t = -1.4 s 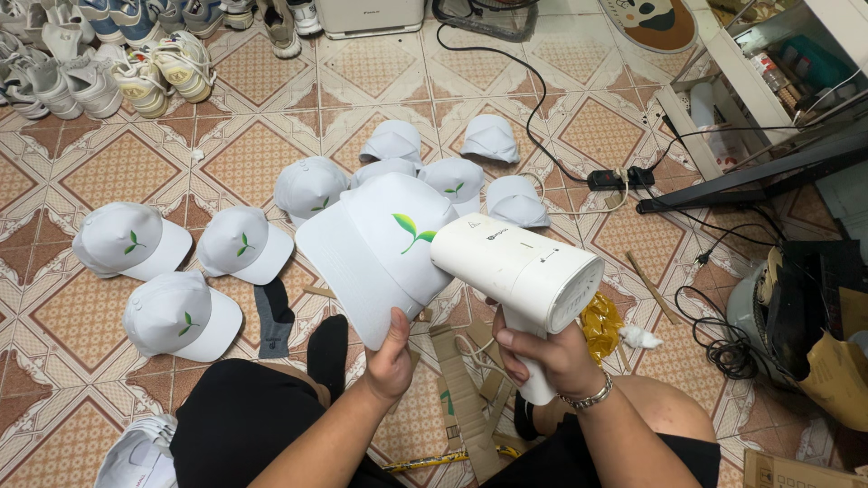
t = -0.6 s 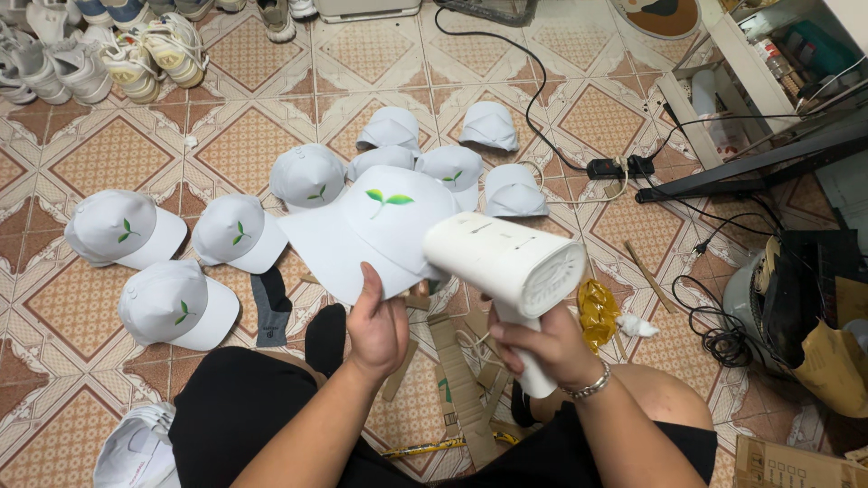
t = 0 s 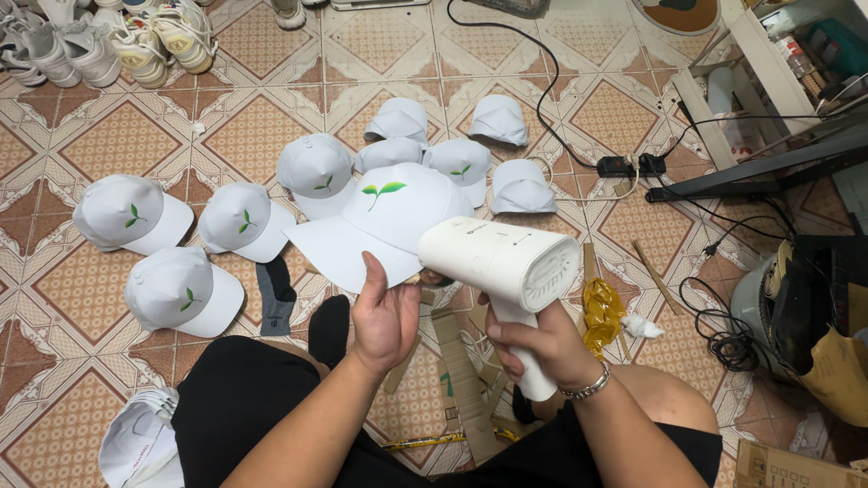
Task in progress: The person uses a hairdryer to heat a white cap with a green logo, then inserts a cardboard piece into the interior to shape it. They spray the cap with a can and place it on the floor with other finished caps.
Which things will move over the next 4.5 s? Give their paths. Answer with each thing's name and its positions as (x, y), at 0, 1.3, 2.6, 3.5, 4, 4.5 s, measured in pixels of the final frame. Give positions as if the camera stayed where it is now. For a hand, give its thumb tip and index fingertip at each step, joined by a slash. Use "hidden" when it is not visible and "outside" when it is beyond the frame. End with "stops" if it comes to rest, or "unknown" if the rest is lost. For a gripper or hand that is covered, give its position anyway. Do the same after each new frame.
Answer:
white handheld steamer (hairdryer): (505, 268) (505, 272) (525, 256) (539, 242) (527, 244) (514, 259)
left hand: (363, 252)/(400, 222) (325, 245)/(360, 215) (323, 243)/(356, 215) (330, 249)/(362, 221) (323, 249)/(353, 221) (323, 244)/(351, 216)
right hand: (494, 334)/(483, 301) (491, 339)/(487, 302) (508, 322)/(498, 287) (518, 303)/(510, 274) (506, 308)/(498, 281) (493, 322)/(487, 288)

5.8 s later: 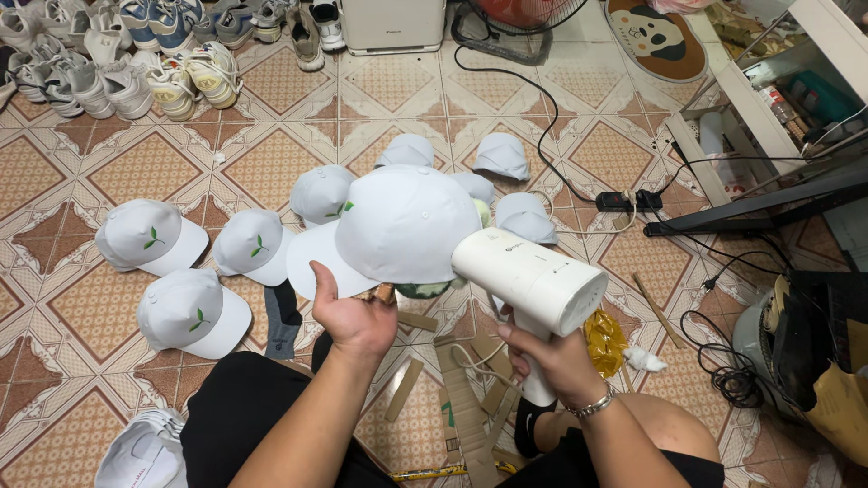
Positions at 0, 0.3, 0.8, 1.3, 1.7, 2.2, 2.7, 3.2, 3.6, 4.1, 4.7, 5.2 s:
white cap with green sprout logo: (393, 230) (383, 238) (394, 247) (389, 250) (390, 252) (392, 258) (390, 265) (303, 249) (344, 241) (410, 256) (476, 291) (594, 285)
white handheld steamer (hairdryer): (532, 282) (558, 276) (542, 290) (539, 299) (532, 304) (563, 298) (548, 289) (475, 298) hidden hidden hidden hidden
watermelon plush toy: (425, 286) hidden hidden hidden hidden hidden hidden (352, 355) (376, 327) (402, 297) (428, 267) (518, 291)
beige patterned cloth: hidden hidden hidden hidden hidden hidden hidden hidden hidden hidden (461, 268) (424, 349)
left hand: (310, 259)/(347, 231) (306, 256)/(343, 224) (329, 252)/(358, 228) (324, 257)/(358, 234) (327, 261)/(355, 236) (322, 251)/(357, 235) (323, 250)/(348, 231) (245, 243)/(289, 231) (218, 273)/(306, 229) (379, 286)/(373, 248) (459, 287)/(440, 269) (408, 301)/(396, 289)
right hand: (503, 335)/(507, 318) (526, 328)/(529, 308) (530, 346)/(532, 333) (538, 352)/(538, 336) (534, 353)/(535, 338) (561, 355)/(553, 319) (546, 354)/(542, 330) (484, 321)/(489, 305) (463, 304)/(465, 299) (493, 247)/(493, 227) (493, 317)/(497, 306) (619, 298)/(623, 294)

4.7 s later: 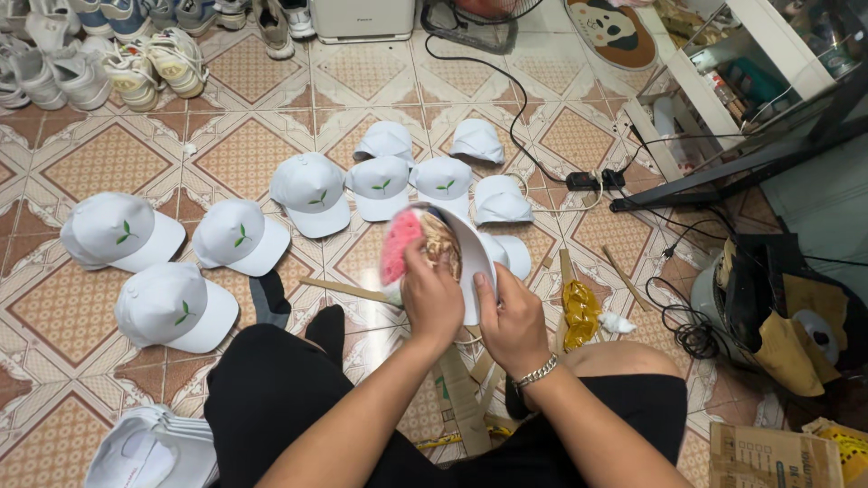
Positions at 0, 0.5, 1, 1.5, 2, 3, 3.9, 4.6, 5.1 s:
white cap with green sprout logo: (461, 258) (564, 249) (455, 233) (252, 202) (273, 216) (495, 256) (441, 418) (464, 437) (456, 433)
watermelon plush toy: (403, 247) (491, 264) (515, 308) stops
beige patterned cloth: (438, 244) (404, 324) (411, 375) (411, 375) (411, 375) (411, 375) hidden hidden hidden
yellow and navy mitt: hidden (422, 264) (407, 313) stops
brown cardboard strip: hidden hidden hidden hidden hidden (697, 269) (664, 451) (661, 460) (637, 457)
left hand: (444, 256)/(425, 241) (394, 273)/(381, 263) (472, 288)/(465, 286) (312, 234)/(293, 223) (304, 247)/(287, 245) (456, 300)/(445, 276) outside/(404, 458) outside/(413, 471) outside/(412, 472)
right hand: (480, 278)/(483, 269) (586, 259)/(589, 256) (492, 294)/(491, 288) (454, 369)/(466, 363) (470, 343)/(499, 348) (681, 273)/(691, 256) (677, 417)/(671, 381) (689, 425)/(686, 388) (639, 444)/(635, 402)

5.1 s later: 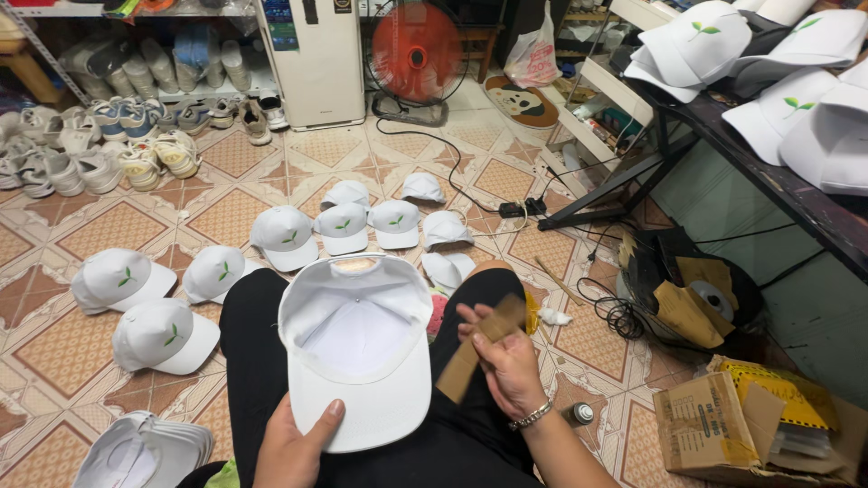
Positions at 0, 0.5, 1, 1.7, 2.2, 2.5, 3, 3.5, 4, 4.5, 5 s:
white cap with green sprout logo: (357, 346) (350, 339) (348, 333) (395, 355) (390, 387) (394, 387) (393, 393) (403, 389) (405, 395) (385, 391) (371, 379)
brown cardboard strip: (480, 348) (474, 371) (449, 397) (513, 356) (380, 351) (374, 360) (367, 402) (375, 389) (374, 393) (356, 401) (358, 398)
left hand: (338, 402)/(328, 381) (333, 396)/(326, 377) (329, 391)/(322, 374) (357, 409)/(340, 383) (382, 405)/(360, 391) (366, 410)/(357, 403) (363, 406)/(334, 416) (339, 415)/(321, 373) (336, 426)/(333, 436) (345, 416)/(342, 420) (322, 410)/(322, 413)
right hand: (478, 337)/(477, 313) (466, 372)/(469, 335) (442, 419)/(433, 378) (507, 350)/(502, 338) (379, 344)/(374, 331) (378, 366)/(375, 351) (378, 406)/(385, 402) (387, 388)/(387, 378) (366, 389)/(385, 399) (364, 410)/(360, 394) (411, 405)/(393, 385)

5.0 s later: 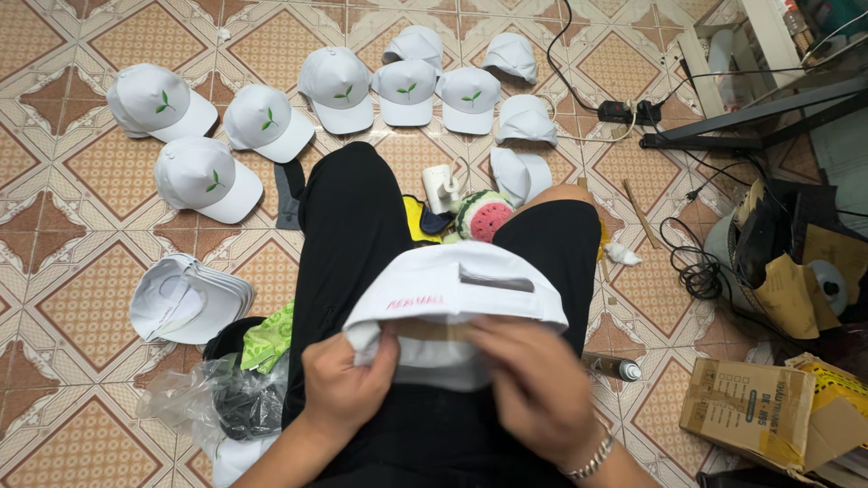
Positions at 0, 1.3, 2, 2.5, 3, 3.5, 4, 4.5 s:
white cap with green sprout logo: (454, 312) (463, 297) (468, 299) (480, 301) (486, 299) (460, 301) (444, 313) (454, 308)
brown cardboard strip: (437, 329) (453, 314) (452, 315) (470, 319) (471, 316) (451, 313) (449, 318) hidden
left hand: (394, 328)/(393, 331) (403, 302)/(389, 265) (406, 305)/(395, 304) (402, 312)/(400, 305) (404, 316)/(418, 278) (395, 305)/(417, 277) (388, 354)/(395, 319) (449, 307)/(421, 270)
right hand: (498, 354)/(486, 333) (502, 307)/(506, 307) (503, 308)/(504, 313) (501, 311)/(506, 314) (510, 312)/(531, 288) (505, 303)/(497, 287) (500, 340)/(487, 323) (500, 314)/(512, 292)

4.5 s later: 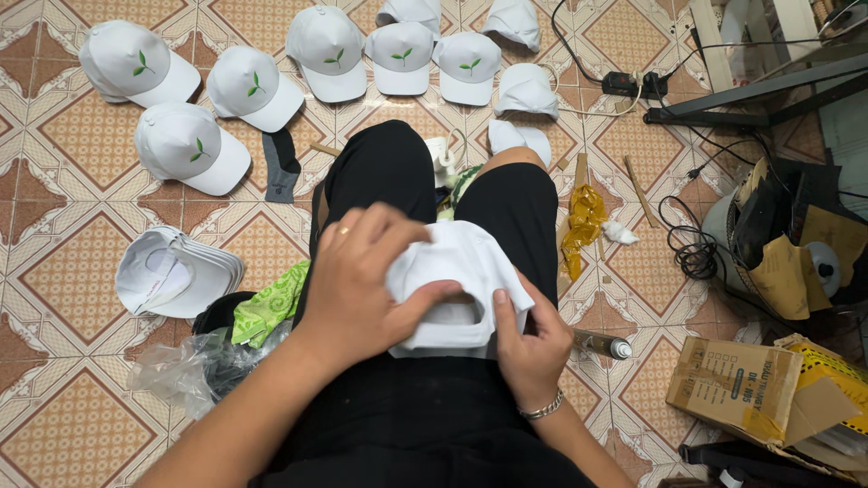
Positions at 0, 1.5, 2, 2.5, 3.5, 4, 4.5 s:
white cap with green sprout logo: (454, 289) (458, 306) (473, 305) (475, 293) (472, 297) (466, 291) (483, 308)
left hand: (450, 289)/(421, 250) (496, 257)/(473, 254) (491, 283)/(483, 257) (464, 300)/(442, 209) (411, 279)/(405, 252) (430, 307)/(422, 217) (461, 261)/(465, 252)
right hand: (501, 294)/(515, 271) (508, 295)/(523, 267) (562, 295)/(569, 272) (513, 295)/(557, 266) (498, 309)/(544, 292) (506, 311)/(541, 291) (490, 325)/(524, 288)

